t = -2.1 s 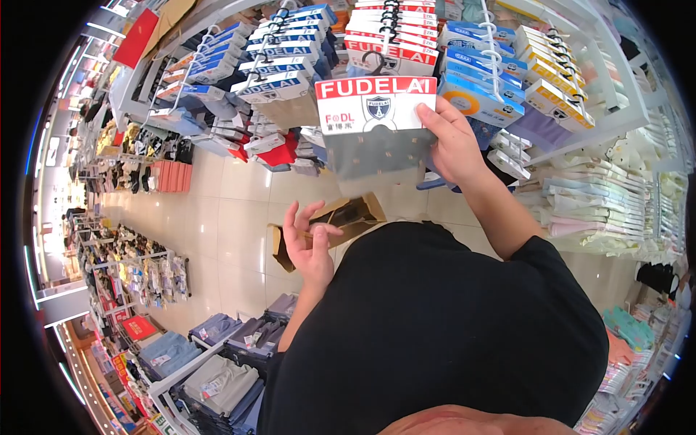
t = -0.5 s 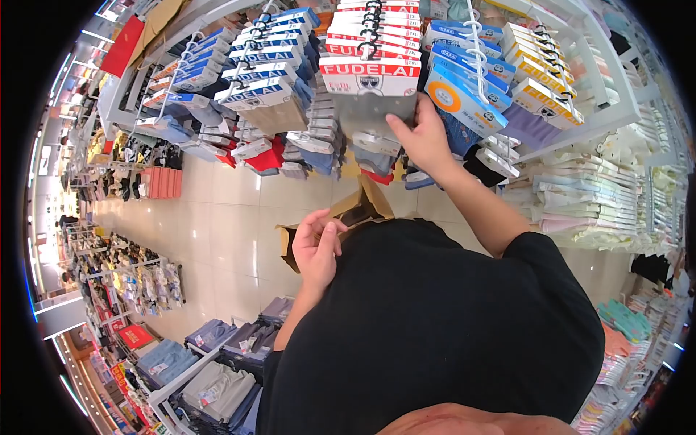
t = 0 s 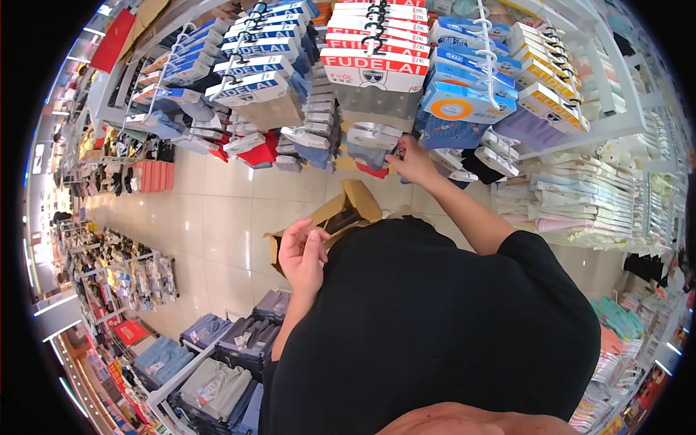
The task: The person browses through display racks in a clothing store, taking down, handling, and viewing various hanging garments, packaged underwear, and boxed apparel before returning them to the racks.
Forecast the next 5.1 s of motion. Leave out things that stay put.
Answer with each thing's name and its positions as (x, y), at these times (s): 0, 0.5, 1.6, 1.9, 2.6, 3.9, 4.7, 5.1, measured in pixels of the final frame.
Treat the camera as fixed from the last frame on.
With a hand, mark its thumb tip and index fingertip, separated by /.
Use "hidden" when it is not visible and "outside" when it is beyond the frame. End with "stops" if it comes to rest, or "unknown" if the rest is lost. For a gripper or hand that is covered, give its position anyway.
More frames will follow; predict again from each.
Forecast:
light blue underwear pack with white leaf card: (372, 146) (366, 144) (306, 207) (293, 215) (379, 188) (376, 153) stops
blue patterned underwear pack with orange circle card: (462, 113) (462, 113) (462, 113) (462, 113) (462, 113) (462, 115) (355, 218) (324, 272)
brown paper shopping bag: (332, 222) (320, 226) (245, 240) (242, 246) (279, 217) (336, 221) (278, 248) (272, 250)
left hand: (313, 233)/(309, 220) (295, 241)/(293, 232) (287, 230)/(282, 212) (279, 227)/(283, 222) (275, 226)/(268, 213) (321, 234)/(315, 229) (342, 259)/(328, 212) (324, 265)/(311, 244)
right hand: (388, 158)/(400, 144) (381, 154)/(395, 156) (314, 173)/(301, 175) (294, 221)/(285, 201) (380, 177)/(377, 170) (476, 137)/(502, 118) (379, 213)/(370, 195) (352, 277)/(343, 266)

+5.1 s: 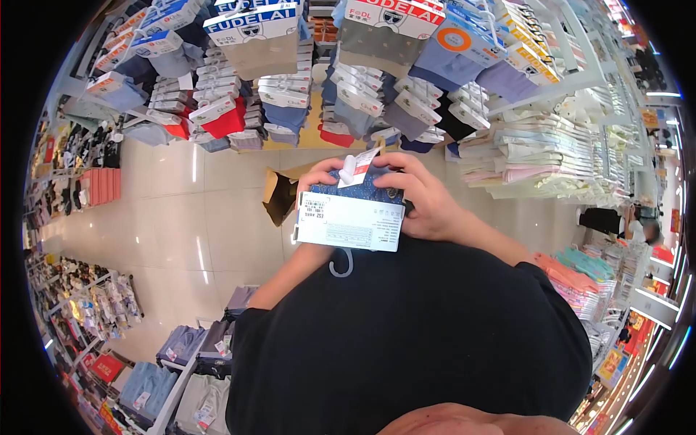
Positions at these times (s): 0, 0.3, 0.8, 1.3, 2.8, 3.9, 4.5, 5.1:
blue patterned underwear pack with orange circle card: (352, 209) (431, 155) (485, 102) (456, 67) stops
beige underwear pack with blue FUDELAI header: (259, 41) (259, 41) (259, 41) (259, 41) (258, 195) (266, 46) (262, 38) (262, 38)
dark blue underwear pack with white leaf card: (283, 109) (283, 109) (283, 109) (283, 109) (283, 109) (283, 109) (283, 109) (227, 135)
brown paper shopping bag: (285, 194) (299, 198) (328, 188) (313, 188) (232, 256) (230, 190) (184, 152) (146, 164)
left hand: (353, 199)/(333, 180) (364, 191)/(356, 176) (363, 178)/(356, 168) (340, 186)/(332, 176) (279, 236)/(243, 207) (224, 198)/(234, 193) (173, 158)/(182, 156) (158, 172)/(153, 150)
right hand: (387, 209)/(382, 192) (461, 148)/(456, 133) (516, 91)/(507, 87) (413, 137)/(427, 115) (268, 191)/(248, 186) (272, 27)/(277, 15) (286, 115)/(295, 102) (231, 124)/(230, 121)

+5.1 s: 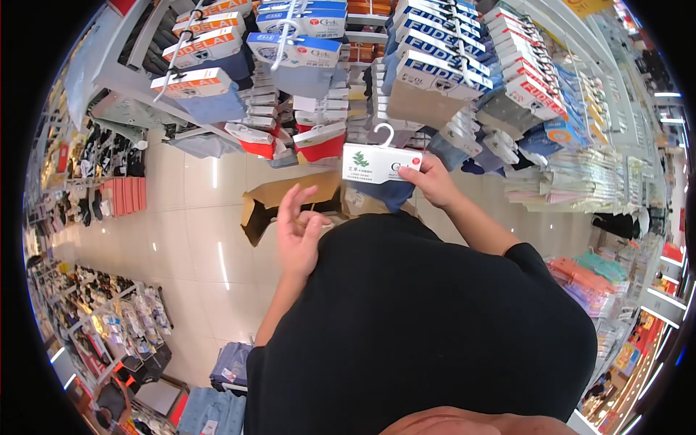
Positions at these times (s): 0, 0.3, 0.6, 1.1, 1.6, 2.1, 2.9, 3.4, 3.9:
dark blue underwear pack with white leaf card: (382, 176) (335, 227) (319, 221) (415, 188) (413, 150) (397, 140) stops
red underwear pack with white leaf card: (322, 142) (322, 142) (322, 142) (322, 142) (322, 142) (322, 142) (303, 167) (300, 253) (361, 148)
brown paper shopping bag: (289, 203) (257, 233) (249, 255) (321, 220) (324, 196) (301, 188) (226, 255) (233, 242) (271, 209)
left hand: (317, 216)/(295, 186) (306, 221)/(308, 205) (290, 224)/(291, 210) (297, 213)/(299, 206) (297, 204)/(293, 199) (258, 197)/(253, 190) (263, 225)/(240, 199) (271, 230)/(262, 213) (268, 222)/(262, 206)
right hand: (400, 171)/(390, 164) (342, 216)/(335, 194) (345, 252)/(337, 212) (421, 193)/(418, 177) (417, 149)/(416, 143) (351, 159)/(363, 137) (304, 129)/(291, 133) (318, 250)/(316, 239) (365, 137)/(360, 127)

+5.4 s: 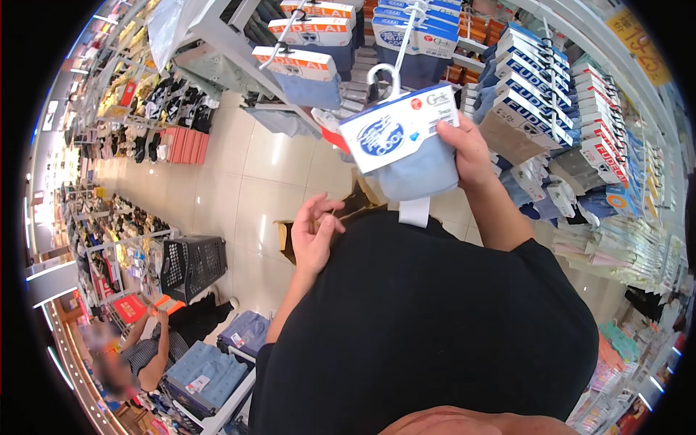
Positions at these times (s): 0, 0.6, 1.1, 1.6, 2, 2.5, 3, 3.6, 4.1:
gray-blue underwear pack with COOL card: (407, 146) (358, 177) (375, 180) (409, 113) (400, 81) stops
blue underwear pack with orange FUDELAI header: (300, 76) (300, 76) (300, 76) (300, 76) (300, 76) (303, 73) (264, 139) (260, 185) (287, 116)
brown paper shopping bag: (332, 217) (295, 198) (301, 219) (347, 211) (325, 205) (262, 215) (198, 203) (210, 187) (229, 160)
left hand: (333, 218)/(323, 193) (335, 195)/(349, 192) (348, 204)/(359, 200) (327, 207)/(328, 182) (307, 210)/(305, 193) (259, 206)/(254, 189) (214, 208)/(219, 169) (249, 185)/(247, 167) (254, 158)/(257, 156)
right hand: (440, 126)/(418, 110) (384, 172)/(368, 162) (396, 165)/(381, 159) (427, 103)/(417, 96) (399, 139)/(429, 109) (303, 91)/(320, 55) (265, 131)/(262, 114) (233, 194)/(223, 174) (290, 92)/(295, 71)

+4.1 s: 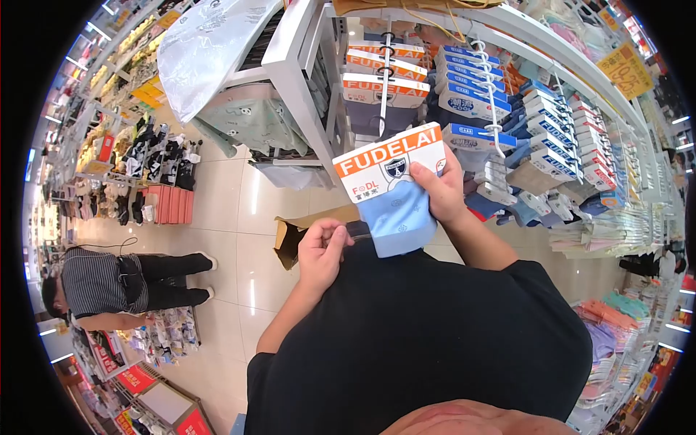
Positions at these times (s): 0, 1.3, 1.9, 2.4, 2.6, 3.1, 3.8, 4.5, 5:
blue underwear pack with orange FUDELAI header: (394, 187) (380, 134) (380, 134) (380, 134) (380, 134) (380, 134) (380, 134) hidden hidden
red underwear pack with white leaf card: hidden (362, 188) (328, 221) (387, 205) (391, 199) (385, 195) (348, 189) hidden hidden
light blue briefs on black hanger: hidden hidden hidden hidden hidden hidden hidden (275, 177) (260, 172)
brown paper shopping bag: (308, 233) (307, 227) (276, 264) (323, 241) (319, 239) (298, 244) (195, 247) (163, 227) (174, 161)
left hand: (341, 229)/(342, 227) (298, 233)/(288, 221) (318, 234)/(321, 233) (313, 244)/(303, 230) (312, 245)/(301, 230) (283, 239)/(274, 226) (190, 257)/(186, 252) (176, 223)/(178, 224) (172, 170)/(175, 167)
right hand: (414, 167)/(409, 143) (374, 199)/(377, 194) (344, 211)/(336, 204) (400, 206)/(400, 193) (401, 197)/(403, 184) (394, 190)/(399, 178) (300, 219)/(303, 197) (275, 180)/(289, 180) (264, 166)/(262, 168)

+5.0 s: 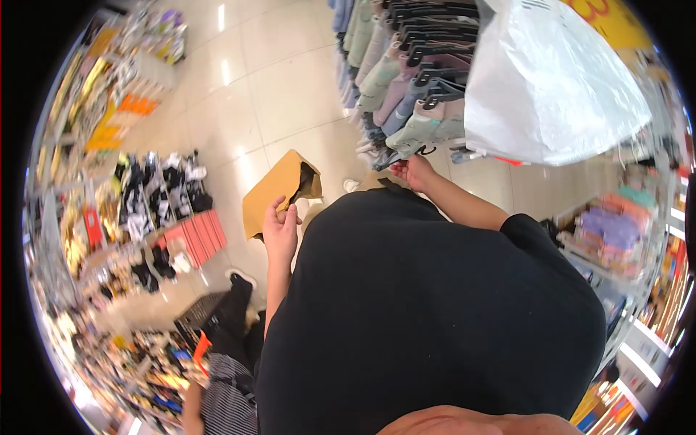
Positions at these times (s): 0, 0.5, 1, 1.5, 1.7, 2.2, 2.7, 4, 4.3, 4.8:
light blue briefs on black hanger: (394, 160) (339, 190) (247, 192) (218, 166) (225, 164) (245, 181) (330, 202) (387, 154) hidden hidden
green panda-print underwear on black hanger: (426, 130) (426, 130) (426, 130) (426, 130) (426, 130) (426, 130) (426, 130) (426, 130) (426, 130) (479, 165)
brown paper shopping bag: (281, 191) (275, 160) (237, 170) (180, 223) (193, 214) (200, 154) (306, 190) (363, 190) (370, 184) (369, 179)
left hand: (293, 207)/(286, 199) (284, 207)/(286, 178) (194, 190)/(203, 195) (123, 173)/(143, 166) (131, 171)/(148, 164) (167, 176)/(186, 179) (290, 213)/(290, 213) (331, 200)/(334, 200) (330, 196)/(334, 194) (352, 202)/(352, 192)
right hand: (402, 152)/(396, 155) (337, 176)/(332, 181) (307, 201)/(331, 176) (288, 202)/(292, 181) (296, 202)/(300, 185) (312, 203)/(339, 182) (330, 189)/(323, 202) (417, 140)/(409, 144) (459, 153)/(454, 148) (551, 114)/(572, 103)

